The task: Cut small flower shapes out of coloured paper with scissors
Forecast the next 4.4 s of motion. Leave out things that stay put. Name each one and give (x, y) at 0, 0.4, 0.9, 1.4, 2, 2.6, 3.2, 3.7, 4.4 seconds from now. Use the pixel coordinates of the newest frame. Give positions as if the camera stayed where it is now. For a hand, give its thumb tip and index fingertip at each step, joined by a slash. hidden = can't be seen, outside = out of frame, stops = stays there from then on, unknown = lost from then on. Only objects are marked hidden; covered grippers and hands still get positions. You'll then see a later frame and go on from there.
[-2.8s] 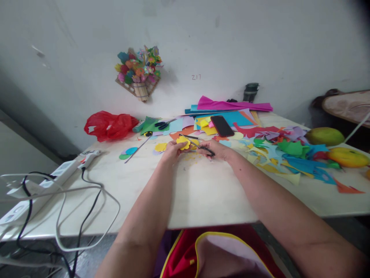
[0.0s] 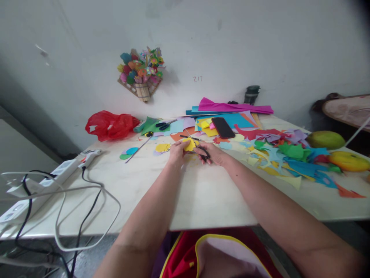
black-handled scissors: (198, 148) (198, 148) (198, 148) (197, 148) (197, 147) (197, 147) (197, 147) (200, 144) (202, 136)
left hand: (191, 140)/(187, 144) (191, 140)/(185, 144) (191, 140)/(186, 144) (190, 139)/(185, 144) (190, 140)/(186, 142) (190, 140)/(188, 142) (189, 140)/(185, 142) (193, 144)/(188, 143) (198, 149)/(195, 147)
right hand: (192, 150)/(195, 154) (191, 150)/(194, 153) (189, 150)/(193, 153) (189, 151)/(193, 152) (189, 152)/(194, 153) (189, 150)/(195, 153) (190, 151)/(196, 152) (195, 150)/(200, 151) (197, 148)/(200, 141)

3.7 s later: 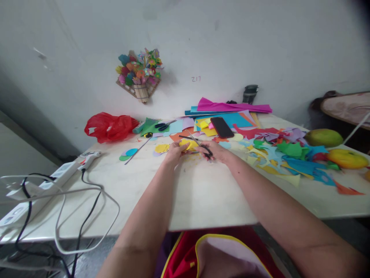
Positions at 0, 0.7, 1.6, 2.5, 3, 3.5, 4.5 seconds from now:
black-handled scissors: (199, 144) (201, 136) (198, 146) stops
left hand: (192, 144)/(187, 144) (197, 150)/(195, 147) (189, 140)/(187, 139) stops
right hand: (194, 150)/(200, 151) (196, 148)/(199, 141) (191, 149)/(196, 152) stops

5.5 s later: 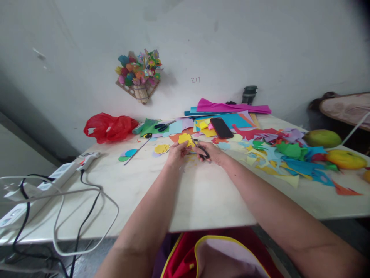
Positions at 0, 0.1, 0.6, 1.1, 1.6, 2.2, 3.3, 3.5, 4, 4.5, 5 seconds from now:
black-handled scissors: (198, 146) (198, 146) (199, 147) (199, 147) (199, 148) (198, 148) (196, 148) (196, 147) (198, 145) (202, 136) (200, 137)
yellow paper flower cutout: (185, 140) (186, 141) (189, 144) (190, 145) (190, 145) (191, 145) (186, 145) (186, 145) (185, 144) (192, 147) (192, 147)
left hand: (188, 141)/(186, 142) (189, 142)/(185, 144) (191, 145)/(189, 143) (192, 143)/(187, 146) (191, 142)/(185, 147) (191, 141)/(187, 146) (189, 141)/(185, 144) (188, 140)/(185, 144) (190, 141)/(186, 143) (198, 150)/(194, 147) (196, 148)/(191, 148)
right hand: (190, 150)/(195, 152) (190, 150)/(194, 151) (192, 150)/(195, 151) (193, 150)/(197, 153) (192, 151)/(196, 153) (190, 151)/(195, 152) (188, 152)/(194, 153) (188, 152)/(194, 153) (189, 151)/(196, 150) (195, 147)/(199, 142) (195, 149)/(198, 143)

